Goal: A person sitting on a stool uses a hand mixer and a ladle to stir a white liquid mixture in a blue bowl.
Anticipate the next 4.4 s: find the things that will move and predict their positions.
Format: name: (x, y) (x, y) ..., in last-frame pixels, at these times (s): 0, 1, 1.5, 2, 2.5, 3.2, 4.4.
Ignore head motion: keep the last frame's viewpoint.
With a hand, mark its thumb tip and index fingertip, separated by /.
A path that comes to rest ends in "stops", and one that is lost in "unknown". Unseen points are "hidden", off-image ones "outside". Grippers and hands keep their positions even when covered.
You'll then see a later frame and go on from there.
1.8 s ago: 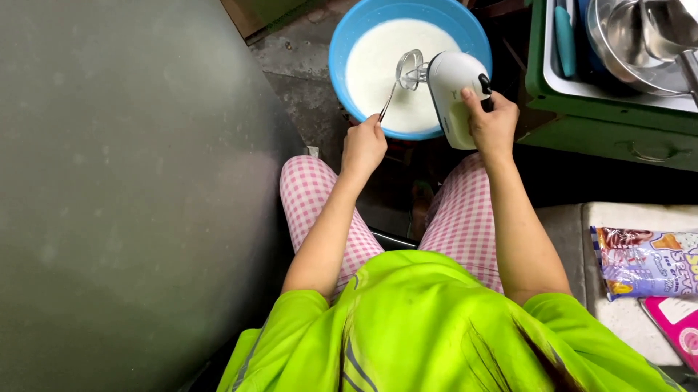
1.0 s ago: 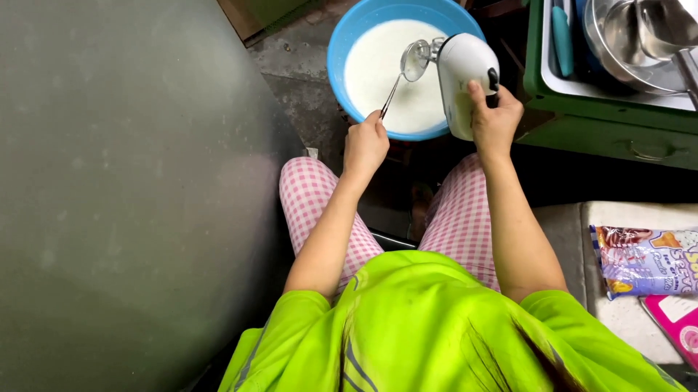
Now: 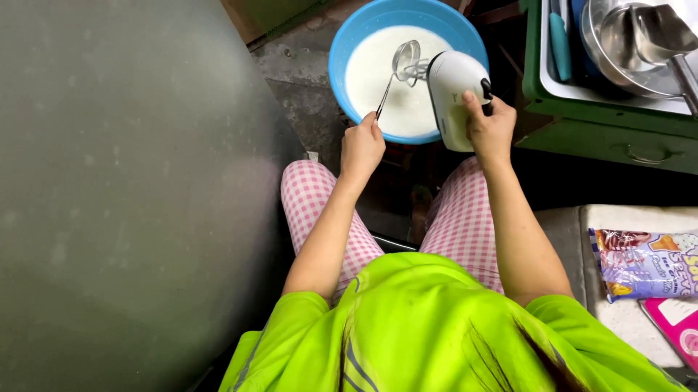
white electric hand mixer: (457, 93) (472, 82) (469, 82) (461, 87) (476, 103) (483, 96) (479, 115)
metal strainer ladle: (393, 76) (398, 78) (400, 77) (405, 76) (358, 103) (394, 88) (382, 77)
left hand: (374, 125)/(374, 116) (373, 127)/(374, 118) (377, 126)/(378, 118) (382, 125)/(384, 117) (365, 127)/(364, 130) (365, 119)/(371, 115) (363, 118)/(366, 117)
right hand: (464, 96)/(468, 111) (480, 86)/(482, 103) (477, 88)/(479, 103) (469, 93)/(473, 108) (476, 94)/(481, 113) (489, 95)/(489, 119) (487, 110)/(487, 128)

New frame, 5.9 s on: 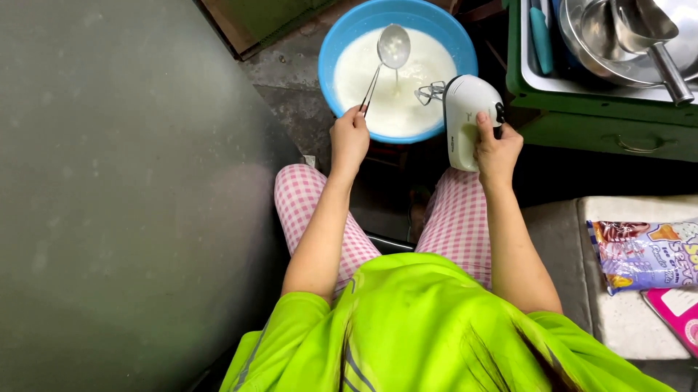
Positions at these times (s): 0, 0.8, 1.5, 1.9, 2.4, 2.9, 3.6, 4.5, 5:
white electric hand mixer: (471, 117) (449, 87) (459, 84) (440, 92) (448, 87) (449, 91) (437, 93) (452, 90) (441, 84)
left hand: (362, 116)/(367, 109) (369, 122)/(373, 114) (367, 126)/(367, 117) (368, 123)/(369, 115) (374, 126)/(375, 118) (367, 124)/(368, 116) (374, 123)/(375, 116) (370, 127)/(370, 117) (382, 132)/(383, 121)
right hand: (481, 112)/(484, 135) (464, 90)/(465, 104) (468, 89)/(471, 110) (443, 110)/(455, 113) (453, 105)/(461, 108) (451, 102)/(458, 110) (439, 113)/(449, 118) (463, 97)/(465, 115) (438, 101)/(447, 111)

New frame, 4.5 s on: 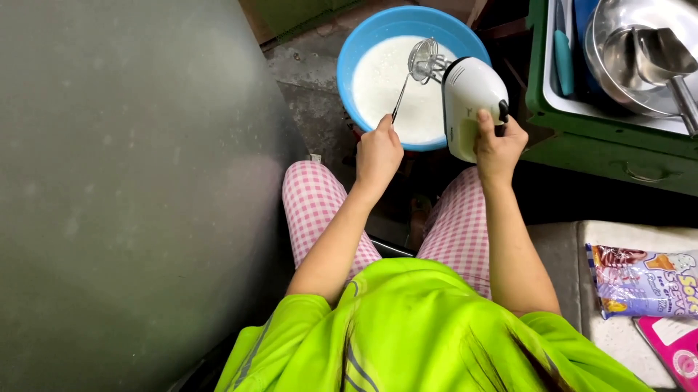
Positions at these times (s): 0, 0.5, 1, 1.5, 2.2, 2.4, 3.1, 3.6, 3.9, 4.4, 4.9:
white electric hand mixer: (472, 101) (463, 94) (473, 108) (486, 117) (484, 122) (479, 121) (477, 121) (480, 123) (479, 123) (475, 95) (463, 93)
metal strainer ladle: (409, 76) (416, 79) (370, 85) (403, 64) (403, 65) (378, 75) (378, 68) (402, 76) (406, 54) (416, 75) (409, 75)
left hand: (389, 129)/(389, 119) (401, 135)/(402, 125) (372, 125)/(367, 114) (382, 115)/(384, 108) (383, 109)/(387, 104) (375, 118)/(369, 107) (372, 119)/(366, 102) (379, 114)/(383, 109) (379, 110)/(381, 100) (386, 125)/(391, 116) (385, 127)/(387, 119)
right hand: (483, 109)/(483, 126) (458, 110)/(466, 121) (479, 117)/(479, 133) (490, 123)/(490, 143) (491, 128)/(489, 144) (487, 127)/(485, 142) (485, 128)/(485, 142) (488, 127)/(487, 146) (488, 128)/(488, 146) (482, 108)/(481, 124) (464, 108)/(471, 116)

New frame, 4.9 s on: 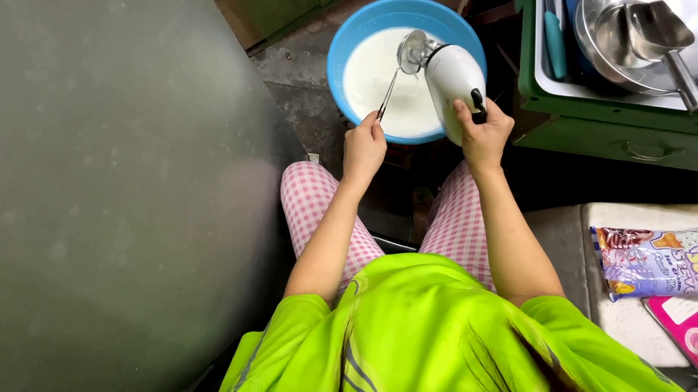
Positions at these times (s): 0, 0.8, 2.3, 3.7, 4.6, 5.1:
white electric hand mixer: (455, 85) (452, 79) (453, 77) (465, 111) stops
metal strainer ladle: (398, 70) (399, 68) (398, 62) (361, 80) (392, 96) (376, 104)
left hand: (378, 124)/(379, 116) (384, 120)/(386, 112) (386, 121)/(386, 112) (366, 114)/(362, 114) (373, 120)/(375, 121) (377, 134)/(373, 134)
right hand: (457, 100)/(465, 107) (453, 89)/(460, 103) (456, 91)/(462, 102) (464, 110)/(469, 126) stops

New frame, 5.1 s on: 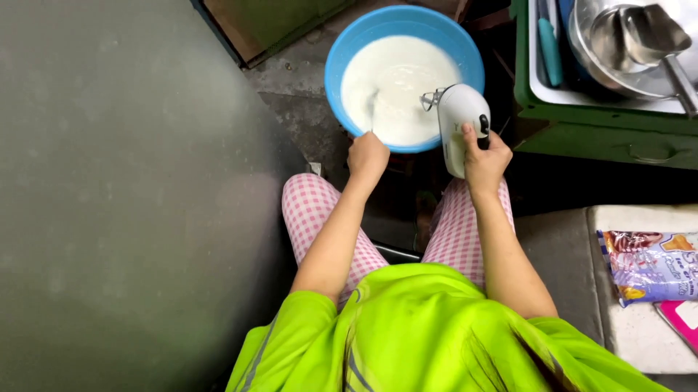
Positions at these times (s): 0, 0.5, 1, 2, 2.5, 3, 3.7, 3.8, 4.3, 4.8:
white electric hand mixer: (462, 123) (461, 126) (464, 126) (463, 120) (461, 124) (456, 126) (459, 127) (459, 128) (460, 126) (463, 100)
metal strainer ladle: (373, 115) (361, 92) (372, 81) (364, 64) (388, 64) (367, 92) (376, 84) (377, 66) (376, 82) (377, 57)
left hand: (375, 145)/(371, 145) (362, 135)/(357, 125) (363, 123)/(361, 116) (359, 110)/(355, 95) (363, 103)/(373, 100) (356, 114)/(363, 115) (359, 111)/(367, 109) (355, 108)/(363, 103) (355, 114)/(362, 110) (354, 107)/(363, 100)
right hand: (463, 123)/(469, 135) (460, 125)/(466, 138) (462, 126)/(468, 138) (463, 121)/(469, 131) (463, 121)/(468, 131) (464, 125)/(466, 141) (468, 124)/(470, 145) (467, 124)/(469, 145) (471, 123)/(473, 144) (470, 105)/(471, 128)

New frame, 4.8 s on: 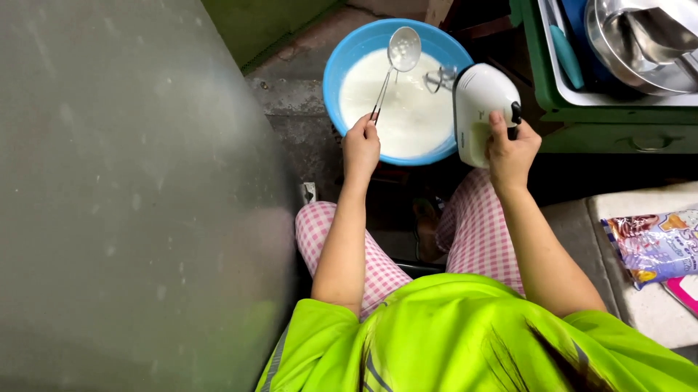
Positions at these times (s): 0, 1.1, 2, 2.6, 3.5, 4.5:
white electric hand mixer: (484, 108) (456, 77) (465, 77) (455, 85) (455, 84) (483, 103)
right hand: (493, 112)/(494, 135) (462, 80)/(469, 96) (480, 71)/(481, 98) (464, 86)/(472, 107) (456, 93)/(470, 97) (493, 97)/(493, 120)

